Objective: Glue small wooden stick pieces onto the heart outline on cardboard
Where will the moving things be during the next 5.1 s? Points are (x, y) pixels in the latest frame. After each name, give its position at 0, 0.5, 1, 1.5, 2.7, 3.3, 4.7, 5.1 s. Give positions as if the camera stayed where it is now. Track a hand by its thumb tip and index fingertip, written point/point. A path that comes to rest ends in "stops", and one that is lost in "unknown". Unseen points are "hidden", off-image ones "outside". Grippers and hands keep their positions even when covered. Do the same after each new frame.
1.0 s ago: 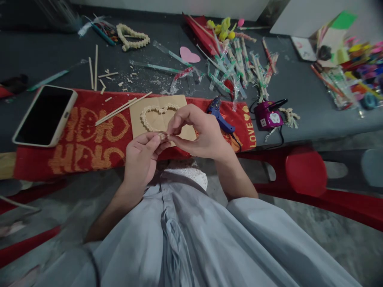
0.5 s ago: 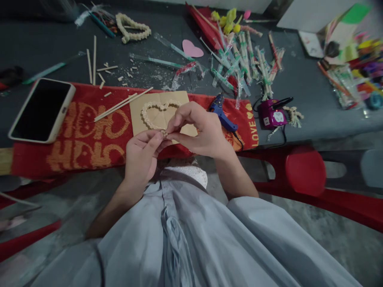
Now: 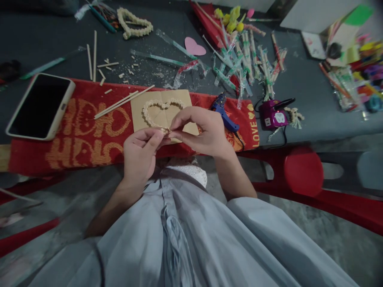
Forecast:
small cluster of glued wooden stick pieces: (165, 132) (164, 134) (165, 135) (160, 136) (166, 137) (165, 135) (171, 140) (170, 137)
left hand: (165, 130)/(160, 135) (167, 132)/(160, 138) (167, 134)/(161, 139) (163, 132)/(163, 136) (169, 135)/(161, 143) (169, 133)/(163, 139) (170, 145)/(170, 142) (172, 145)/(171, 143)
right hand: (168, 134)/(172, 130) (169, 136)/(168, 135) (169, 137)/(169, 137) (163, 142)/(162, 133) (172, 139)/(166, 137) (178, 142)/(182, 134) (172, 144)/(170, 139) (176, 129)/(173, 135)

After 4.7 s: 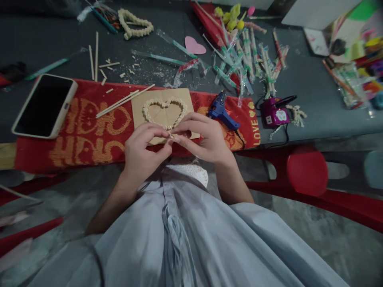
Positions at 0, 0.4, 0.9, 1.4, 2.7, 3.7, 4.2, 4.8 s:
blue hot glue gun: (221, 111) (221, 111) (221, 111) (221, 111) (221, 111) (253, 96) (261, 127) (267, 133)
small cluster of glued wooden stick pieces: (171, 137) (170, 134) (167, 135) (174, 142) (170, 134) (190, 128) (193, 120) (193, 126)
left hand: (170, 142)/(170, 139) (172, 142)/(170, 140) (167, 134)/(163, 136) (180, 142)/(173, 141) (177, 134)/(169, 137) (197, 128)/(185, 130) (200, 122)/(187, 125) (200, 128)/(186, 130)
right hand: (171, 140)/(170, 137) (175, 127)/(173, 132) (195, 133)/(191, 135) (173, 147)/(171, 141) (202, 141)/(211, 150) (248, 101)/(245, 110) (258, 137)/(239, 151) (255, 146)/(234, 160)

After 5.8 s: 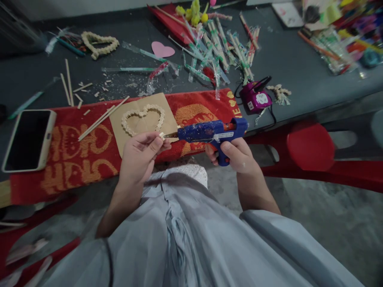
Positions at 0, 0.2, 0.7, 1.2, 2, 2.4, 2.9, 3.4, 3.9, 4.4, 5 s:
blue hot glue gun: (215, 133) (216, 133) (215, 113) (186, 112) (148, 120) stops
small cluster of glued wooden stick pieces: (162, 136) (162, 136) (157, 133) (127, 132) (92, 139) (90, 140) (77, 135) (93, 132) (116, 141) (116, 142) (125, 141)
short wooden stick piece: hidden hidden hidden hidden hidden hidden (85, 89) (102, 122) (119, 133) (129, 138) (127, 140)
left hand: (165, 139)/(159, 136) (166, 139)/(159, 136) (161, 136)/(156, 136) (126, 132)/(132, 135) (82, 137)/(101, 140) (80, 139)/(99, 141) (68, 132)/(88, 136) (86, 133)/(96, 133) (113, 142)/(116, 140) (116, 145)/(119, 142) (125, 142)/(128, 143)
right hand: (220, 144)/(212, 157) (220, 143)/(212, 157) (215, 123)/(216, 131) (194, 113)/(196, 105) (112, 88)/(114, 92) (108, 86)/(112, 90) (85, 90)/(91, 93) (105, 120)/(107, 124) (121, 130)/(119, 128) (129, 138)/(131, 135) (130, 141)/(133, 140)

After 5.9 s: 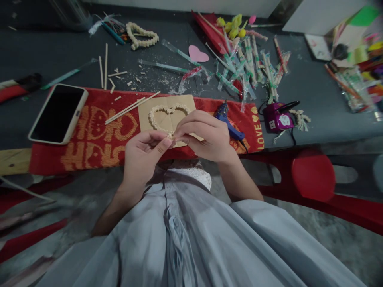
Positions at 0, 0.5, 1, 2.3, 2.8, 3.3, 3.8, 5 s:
blue hot glue gun: (227, 123) (227, 123) (227, 123) (227, 123) (227, 123) (227, 123) (223, 119) (244, 130)
small cluster of glued wooden stick pieces: (171, 137) (171, 138) (168, 134) (166, 138) (167, 138) (173, 140) (176, 133) (190, 127)
left hand: (171, 138)/(165, 139) (173, 138)/(168, 139) (168, 136)/(165, 133) (164, 140)/(165, 139) (165, 138)/(164, 137) (174, 140)/(169, 138) (180, 133)/(171, 133) (197, 130)/(185, 131)
right hand: (176, 138)/(174, 139) (176, 137)/(174, 139) (175, 143)/(175, 137) (171, 140)/(161, 134) (168, 142)/(164, 135) (174, 144)/(171, 139) (221, 128)/(225, 115) (248, 141)/(232, 153)

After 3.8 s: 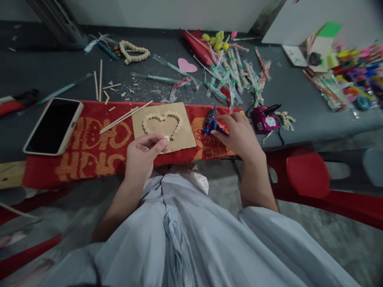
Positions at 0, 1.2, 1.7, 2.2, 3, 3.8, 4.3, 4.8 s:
blue hot glue gun: (212, 124) (229, 134) (223, 141) (226, 142) (227, 142) (224, 120) (216, 119) (216, 119)
small cluster of glued wooden stick pieces: (167, 139) (180, 133) (180, 135) (181, 137) (181, 137) (173, 136) (141, 130) (106, 129)
left hand: (171, 139)/(163, 139) (185, 135)/(176, 137) (185, 138)/(176, 139) (186, 141)/(177, 141) (186, 141)/(178, 140) (178, 138)/(169, 138) (142, 130)/(142, 132) (100, 127)/(110, 133)
right hand: (211, 132)/(214, 120) (234, 143)/(222, 155) (230, 151)/(218, 164) (233, 153)/(221, 165) (234, 152)/(223, 164) (221, 128)/(224, 127) (197, 108)/(199, 108) (136, 90)/(136, 92)

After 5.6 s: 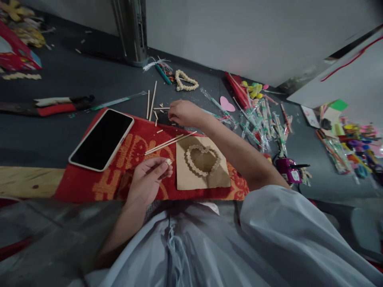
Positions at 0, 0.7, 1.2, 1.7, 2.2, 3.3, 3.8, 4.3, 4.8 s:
small cluster of glued wooden stick pieces: (169, 162) (174, 161) (219, 194) (252, 216) (250, 207) (246, 207) (244, 210) (243, 211) (243, 215)
short wooden stick piece: hidden (180, 145) (222, 185) (257, 203) (252, 208) hidden hidden hidden hidden
left hand: (171, 163)/(165, 162) (175, 163)/(170, 159) (216, 196)/(219, 194) (248, 218)/(251, 215) (263, 217)/(236, 202) (255, 214)/(235, 203) (256, 219)/(234, 205) (255, 219)/(232, 205) (255, 222)/(231, 206)
right hand: (172, 118)/(171, 121) (186, 143)/(182, 143) (223, 186)/(229, 179) (253, 208)/(263, 193) (254, 206)/(264, 211) (252, 205)/(254, 208) (253, 215)/(239, 205) (248, 217)/(239, 207) (247, 221)/(237, 211)

